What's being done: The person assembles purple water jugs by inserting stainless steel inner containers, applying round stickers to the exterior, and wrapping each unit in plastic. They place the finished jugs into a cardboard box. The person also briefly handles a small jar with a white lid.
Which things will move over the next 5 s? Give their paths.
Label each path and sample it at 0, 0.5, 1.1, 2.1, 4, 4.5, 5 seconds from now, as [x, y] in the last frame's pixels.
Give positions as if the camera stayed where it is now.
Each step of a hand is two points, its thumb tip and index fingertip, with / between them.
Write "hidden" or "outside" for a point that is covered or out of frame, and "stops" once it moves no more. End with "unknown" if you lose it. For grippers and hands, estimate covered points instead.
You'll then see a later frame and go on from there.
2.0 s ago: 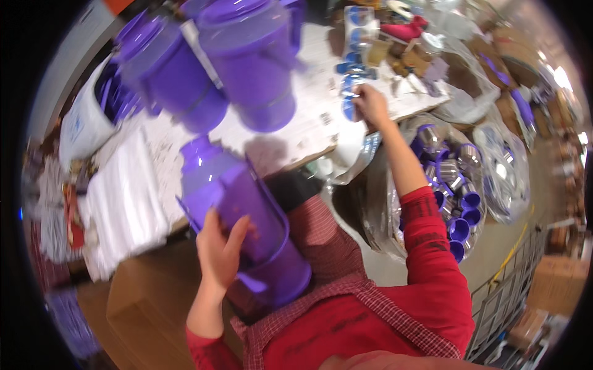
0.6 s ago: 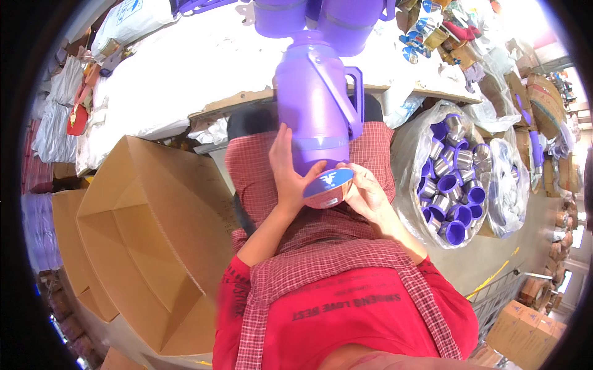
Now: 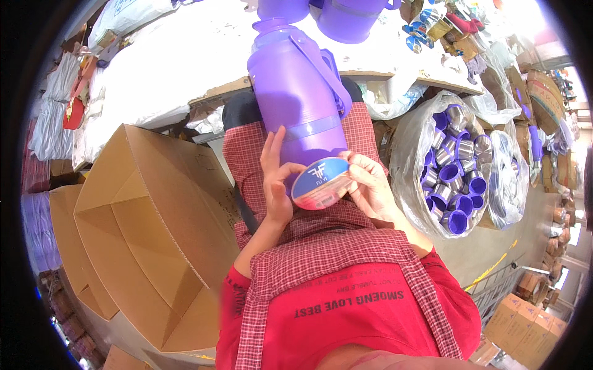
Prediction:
purple jug: [296, 102] [298, 107] [297, 109] [276, 122] [313, 113] [307, 121] [308, 126]
oval blue and red sticker: [322, 183] [323, 166] [319, 159] [263, 181] hidden hidden hidden
steel cup lid with purple rim: hidden hidden hidden [446, 192] [296, 25] [284, 40] [294, 34]
open cardboard box: [153, 236] [153, 236] [153, 236] [153, 236] [153, 236] [116, 201] [126, 154]
left hand: [285, 178]/[307, 175] [307, 169]/[298, 172] [299, 165]/[291, 167] [239, 23]/[253, 25] [150, 131]/[127, 132] [173, 107]/[168, 108] [204, 43]/[211, 44]
right hand: [353, 169]/[349, 169] [347, 156]/[350, 160] [341, 151]/[347, 157] [445, 194]/[456, 187] [328, 20]/[296, 7] [313, 15]/[289, 20] [330, 40]/[310, 44]

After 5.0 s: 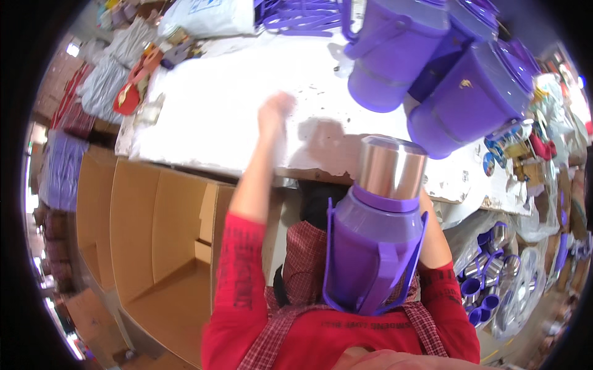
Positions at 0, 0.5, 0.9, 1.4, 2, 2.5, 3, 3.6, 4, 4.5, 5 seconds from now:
purple jug: [372, 250] [372, 250] [372, 250] [321, 236] [214, 226] hidden hidden hidden hidden hidden hidden
purple jug: [473, 97] [473, 97] [473, 97] [473, 97] [473, 97] [475, 101] [358, 245] [340, 226] stops
oval blue and red sticker: hidden hidden hidden hidden hidden hidden hidden [476, 158] [464, 203] [424, 274] [439, 257]
oval blue and red sticker: hidden hidden hidden hidden hidden hidden hidden hidden hidden [444, 242] [474, 239]
steel cup lid with purple rim: [390, 171] [390, 171] [390, 171] [260, 141] [201, 232] [250, 201] hidden hidden hidden hidden hidden
clear plastic bag: [241, 116] [370, 175] [364, 235] [318, 228] [208, 228] [250, 201] hidden hidden hidden hidden hidden
strip of oval stickers: [488, 165] [488, 165] [488, 165] [488, 165] [488, 165] [488, 165] [488, 165] [476, 160] [478, 184] [463, 215] [470, 238]
left hand: [282, 101]/[290, 103] [300, 195]/[314, 187] [300, 284]/[310, 282] [250, 225]/[252, 199] [213, 245]/[210, 242] [257, 217]/[254, 216] [308, 146]/[321, 121] [456, 192]/[471, 171] [448, 234]/[449, 229] [407, 308]/[404, 303] [440, 273]/[446, 256]
right hand: [416, 151]/[394, 148] [421, 216]/[416, 216] [378, 329]/[369, 327] [357, 299]/[359, 278] [377, 222]/[378, 200] [536, 79]/[532, 66] [391, 152]/[398, 145] [483, 152]/[491, 140] [486, 163]/[490, 148] [490, 162]/[495, 153] [462, 263]/[473, 250]

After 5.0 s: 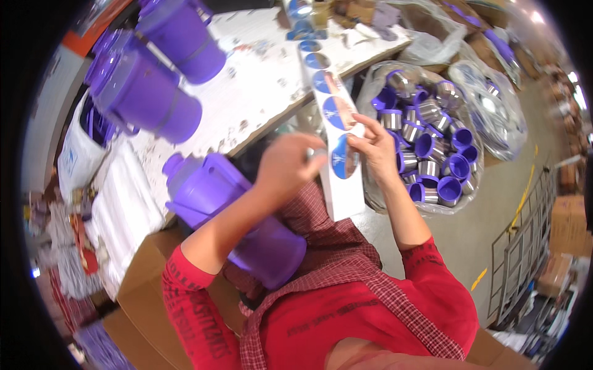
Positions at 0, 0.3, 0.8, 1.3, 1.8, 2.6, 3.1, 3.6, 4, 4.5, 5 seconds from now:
purple jug: [236, 220] [236, 220] [236, 220] [236, 220] [236, 220] [236, 220] [236, 220] [249, 206] [243, 211] [233, 227] [252, 204]
oval blue and red sticker: [345, 155] [333, 148] [349, 170] [366, 193] [300, 265] [285, 249] [285, 244] [283, 245] [260, 253] [217, 258] hidden
oval blue and red sticker: [339, 113] [329, 107] hidden hidden hidden hidden hidden hidden hidden [324, 131] hidden
steel cup lid with purple rim: hidden hidden hidden hidden hidden hidden hidden hidden [398, 100] [397, 80] [268, 86]
strip of oval stickers: [335, 116] [328, 108] [324, 77] [322, 83] stops
left hand: [327, 170]/[322, 152] [334, 139]/[336, 132] [342, 134]/[345, 131] [290, 195]/[287, 178] [248, 244]/[258, 239] [264, 270]/[267, 276] [266, 265]/[264, 274] [264, 264]/[259, 273] [168, 158]/[166, 158] [169, 168]/[178, 151] [179, 147]/[182, 128]
right hand: [351, 141]/[354, 121] [349, 131]/[353, 114] [353, 132]/[357, 126] [361, 216]/[370, 210] [285, 269]/[286, 264] [284, 255]/[291, 250] [286, 245]/[292, 240] [285, 228]/[293, 217] [312, 242]/[296, 209] [388, 93]/[412, 78] [296, 70]/[283, 60]

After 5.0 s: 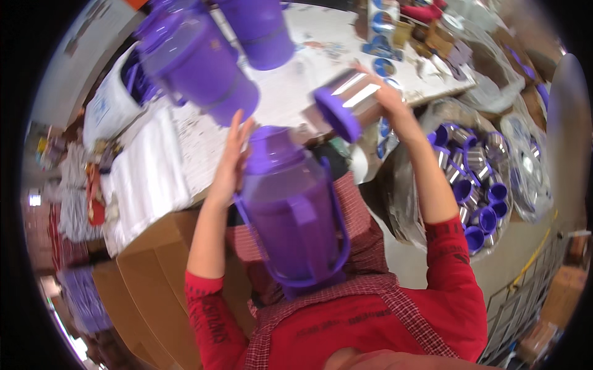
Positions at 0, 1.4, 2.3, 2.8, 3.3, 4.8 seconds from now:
purple jug: [292, 213] [254, 221] [280, 224] [280, 224] [256, 240] [210, 241]
purple jug: [196, 65] [196, 65] [196, 65] [196, 65] [196, 65] [235, 88]
steel cup lid with purple rim: [348, 104] [185, 165] [213, 160] [213, 160] [175, 194] [189, 245]
clear plastic bag: hidden [161, 172] [225, 132] [280, 205] [256, 232] [205, 242]
left hand: [232, 140]/[236, 115] [163, 148]/[160, 155] [193, 158]/[202, 152] [249, 280]/[253, 276] [204, 250]/[206, 231] [204, 251]/[204, 248]
right hand: [377, 92]/[362, 74] [217, 146]/[205, 137] [320, 117]/[315, 122] [361, 276]/[355, 276] [342, 282]/[321, 271] outside

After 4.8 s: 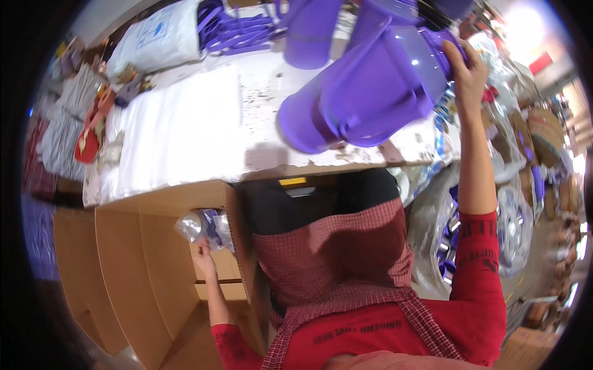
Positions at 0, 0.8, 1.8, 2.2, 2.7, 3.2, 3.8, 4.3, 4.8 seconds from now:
purple jug: [366, 91] [327, 223] [348, 228] [348, 228] [348, 228] [348, 228] [325, 220] [336, 225] [357, 227]
oval blue and red sticker: hidden [411, 189] [435, 188] [438, 271] [359, 274] [355, 268] [322, 262] hidden hidden
steel cup lid with purple rim: hidden hidden hidden hidden hidden hidden hidden [422, 259] [393, 116]
strip of oval stickers: [439, 148] [420, 158] [436, 151] stops
left hand: [205, 238]/[203, 234] [294, 126]/[289, 129] [281, 192]/[280, 180] [328, 268]/[325, 247] [342, 280]/[330, 252] [338, 272]/[324, 250] [316, 123]/[295, 119] [315, 132]/[314, 130] [319, 115]/[333, 117]
right hand: [444, 41]/[441, 35] [414, 189]/[418, 185] [437, 184]/[438, 181] [446, 272]/[457, 266] [376, 270]/[387, 255] [370, 265]/[382, 250] [401, 258]/[408, 232] [421, 253]/[425, 253] [423, 138]/[422, 102]

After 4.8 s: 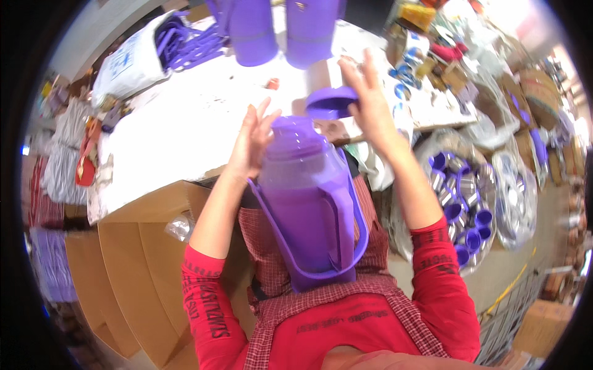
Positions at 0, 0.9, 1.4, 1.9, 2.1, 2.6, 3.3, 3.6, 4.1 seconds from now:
purple jug: [310, 208] [301, 207] [303, 202] [303, 212] [303, 212] [303, 212] [285, 234] [156, 251] [254, 256]
steel cup lid with purple rim: [331, 91] [284, 132] [278, 131] [277, 132] [277, 132] [277, 132] [232, 145] [246, 222] [260, 268]
clear plastic bag: hidden hidden [168, 141] [220, 121] [255, 113] [295, 186] [285, 222] [155, 260] [252, 261]
left hand: [248, 107]/[273, 106] [258, 130]/[259, 106] [183, 114]/[181, 119] [252, 120]/[263, 121] [227, 127]/[235, 125] [270, 273]/[280, 269] [254, 187]/[272, 176] [160, 301]/[148, 298] [231, 244]/[230, 250]
right hand: [368, 107]/[353, 68] [302, 106]/[280, 101] [291, 106]/[267, 101] [284, 116]/[280, 117] [330, 108]/[320, 108] [371, 235]/[368, 229] [395, 216]/[389, 217] [370, 97]/[363, 97] [340, 122]/[342, 126]

